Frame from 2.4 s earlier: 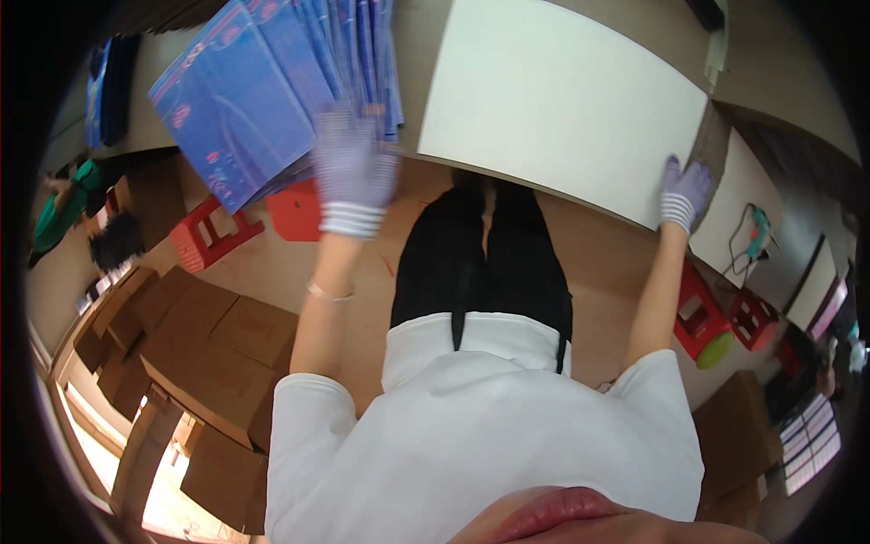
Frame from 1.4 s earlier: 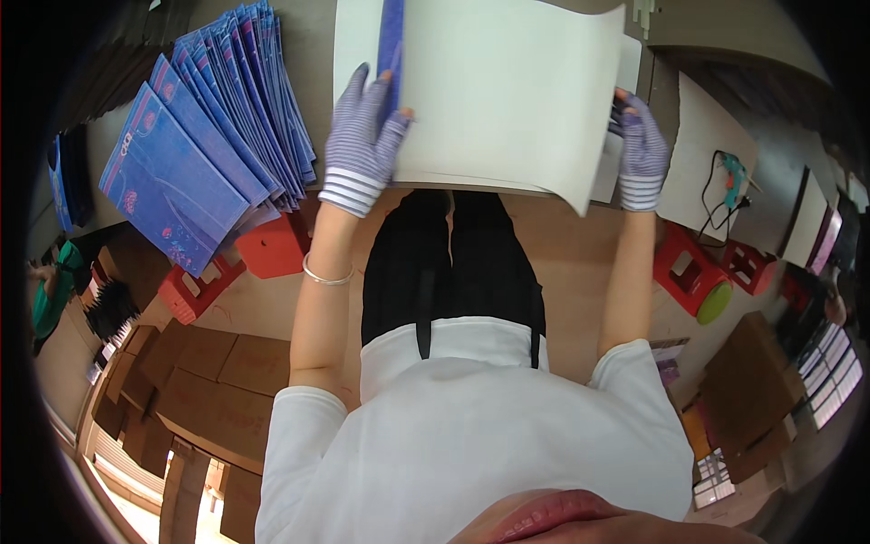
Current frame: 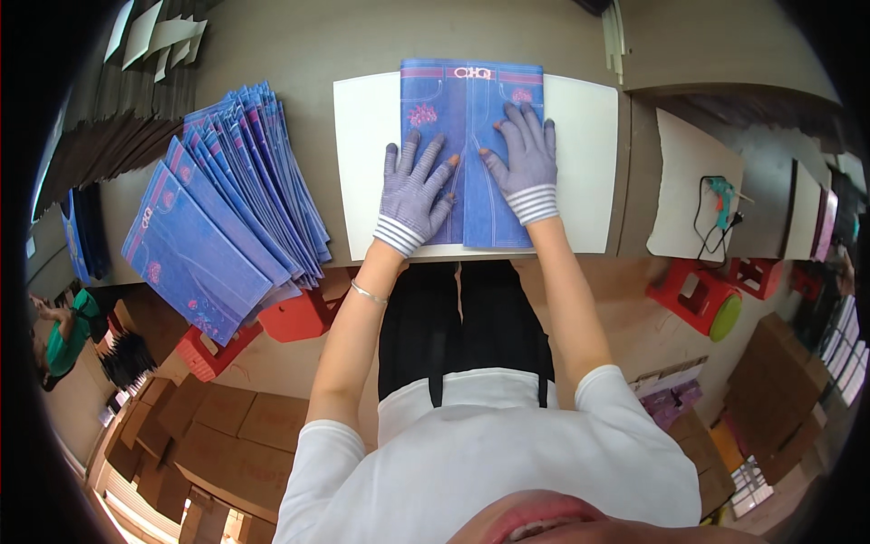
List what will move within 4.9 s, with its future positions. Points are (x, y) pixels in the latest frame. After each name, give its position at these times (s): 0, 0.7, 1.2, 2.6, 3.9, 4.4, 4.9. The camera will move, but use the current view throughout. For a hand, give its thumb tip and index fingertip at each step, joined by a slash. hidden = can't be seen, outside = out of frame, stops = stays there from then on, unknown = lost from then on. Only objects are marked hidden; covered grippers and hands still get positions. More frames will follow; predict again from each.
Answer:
blue denim-print paper sheet with white back: (472, 152) (471, 150) (470, 155) (191, 243) stops
blue denim-print paper sheet with white back: hidden hidden hidden (487, 149) (483, 159) (468, 156) (467, 156)
left hand: (449, 194)/(454, 155) (452, 198)/(453, 154) (464, 85)/(461, 41) (239, 274)/(212, 267) (464, 175)/(466, 142) (449, 174)/(455, 143) (451, 176)/(455, 143)
right hand: (483, 152)/(499, 121) (478, 149)/(492, 113) (480, 79)/(475, 41) (599, 180)/(629, 166) (505, 168)/(531, 123) (487, 156)/(504, 118) (481, 152)/(492, 118)

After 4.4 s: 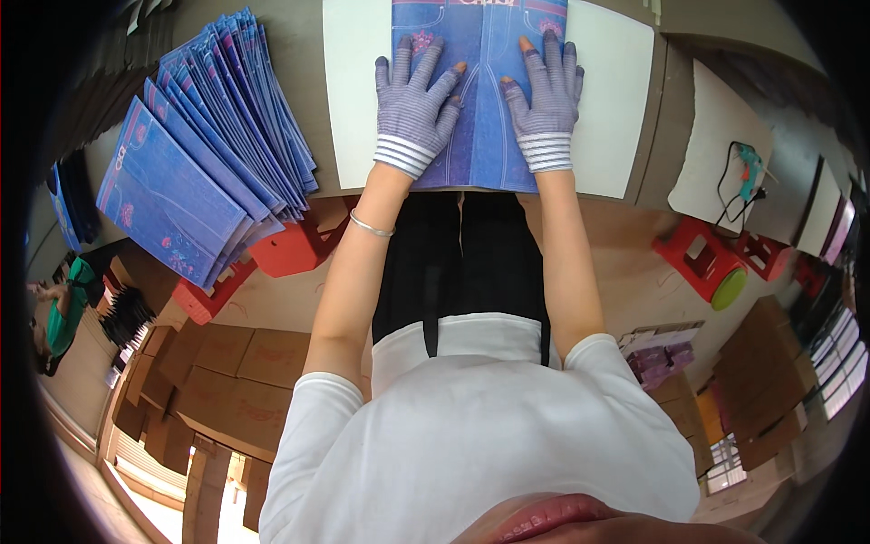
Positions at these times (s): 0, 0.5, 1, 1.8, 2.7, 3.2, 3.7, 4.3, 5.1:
blue denim-print paper sheet with white back: (477, 82) (476, 82) (476, 83) (470, 80) (475, 85) (471, 82) (476, 85) (193, 185) (178, 185)
blue denim-print paper sheet with white back: hidden hidden hidden hidden hidden hidden hidden (491, 75) (511, 76)
left hand: (455, 97)/(463, 63) (457, 98)/(463, 63) (458, 99)/(462, 59) (463, 186)/(462, 133) (470, 159)/(488, 129) (471, 156)/(488, 129) (380, 135)/(366, 108) (203, 271)/(195, 261) (382, 147)/(350, 109)
right hand: (500, 79)/(523, 41) (493, 76)/(508, 40) (489, 77)/(505, 38) (475, 167)/(482, 126) (555, 179)/(538, 179) (579, 2)/(562, 7) (565, 185)/(556, 174) (626, 142)/(636, 122) (661, 154)/(667, 144)

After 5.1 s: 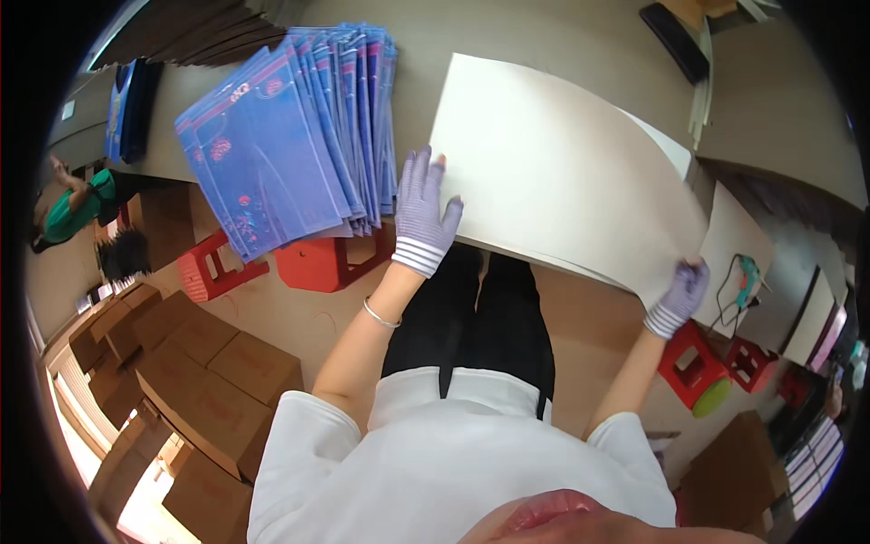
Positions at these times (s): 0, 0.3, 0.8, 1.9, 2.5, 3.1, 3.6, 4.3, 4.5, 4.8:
blue denim-print paper sheet with white back: (571, 170) (562, 170) (558, 176) (536, 172) (538, 171) (532, 171) (528, 174) (538, 167) (538, 166) (544, 172)
left hand: (458, 198)/(444, 156) (431, 151)/(422, 138) (544, 183)/(552, 151) (528, 178)/(535, 145) (529, 180)/(536, 145) (525, 180)/(547, 155) (521, 184)/(541, 157) (525, 180)/(546, 152) (527, 184)/(537, 145) (515, 215)/(510, 170)
right hand: (675, 257)/(682, 249) (684, 238)/(688, 230) (590, 193)/(631, 158) (554, 175)/(577, 142) unknown

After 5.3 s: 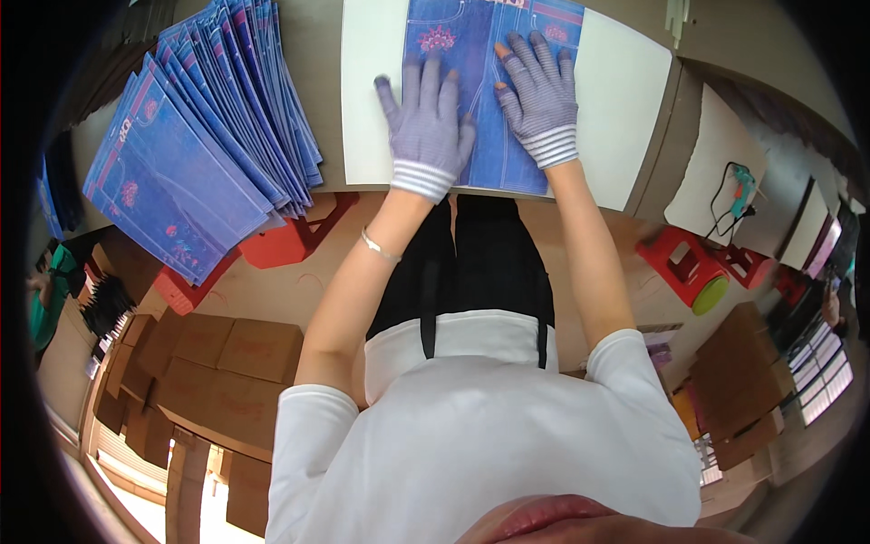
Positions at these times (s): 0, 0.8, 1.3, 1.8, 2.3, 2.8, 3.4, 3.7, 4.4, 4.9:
blue denim-print paper sheet with white back: (488, 84) (484, 84) (484, 83) (485, 84) (486, 85) (489, 85) (489, 84) (488, 85) (485, 83) (506, 70)
left hand: (469, 116)/(457, 71) (482, 80)/(474, 33) (480, 76)/(475, 31) (483, 77)/(481, 33) (482, 75)/(489, 38) (478, 75)/(476, 31) (478, 76)/(478, 34) (482, 76)/(480, 33) (448, 270)/(453, 239) (442, 156)/(442, 134)
right hand: (497, 83)/(499, 44) (494, 85)/(496, 46) (495, 85)/(496, 46) (492, 88)/(494, 50) (498, 89)/(498, 53) (499, 76)/(504, 36) (500, 78)/(503, 39) (499, 79)/(502, 40) (508, 72)/(506, 39) (539, 80)/(537, 46)

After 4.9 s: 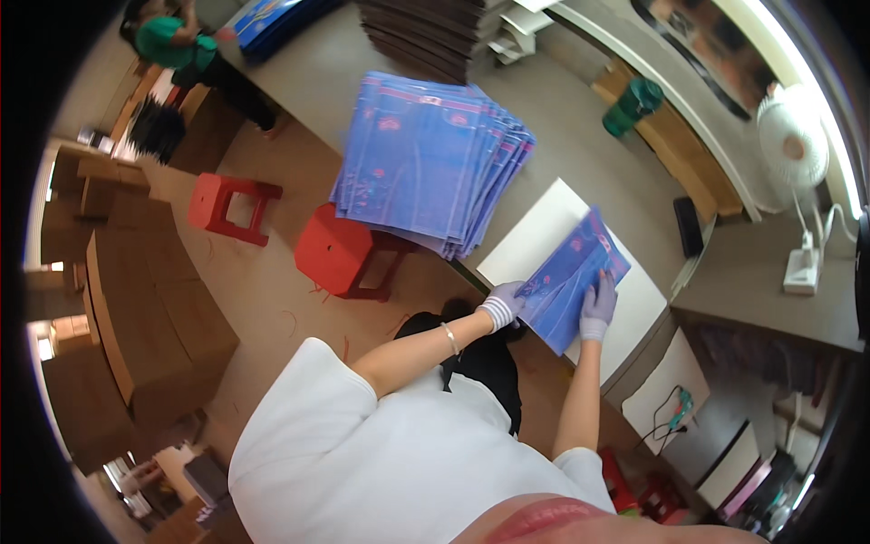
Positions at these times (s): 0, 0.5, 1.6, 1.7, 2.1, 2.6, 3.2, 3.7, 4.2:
blue denim-print paper sheet with white back: (571, 279) (404, 155) (392, 153) stops
left hand: (524, 297)/(528, 287) (334, 181)/(327, 164) (516, 226)/(515, 211) (507, 228)/(507, 215) (552, 267)/(566, 244) (564, 280)/(585, 259) (560, 283)/(575, 261) stops
right hand: (591, 290)/(601, 271) (617, 371)/(629, 363) (652, 378)/(652, 378) (643, 362)/(642, 362) (616, 316)/(621, 310) (612, 307)/(633, 299) (583, 296)/(612, 283) unknown

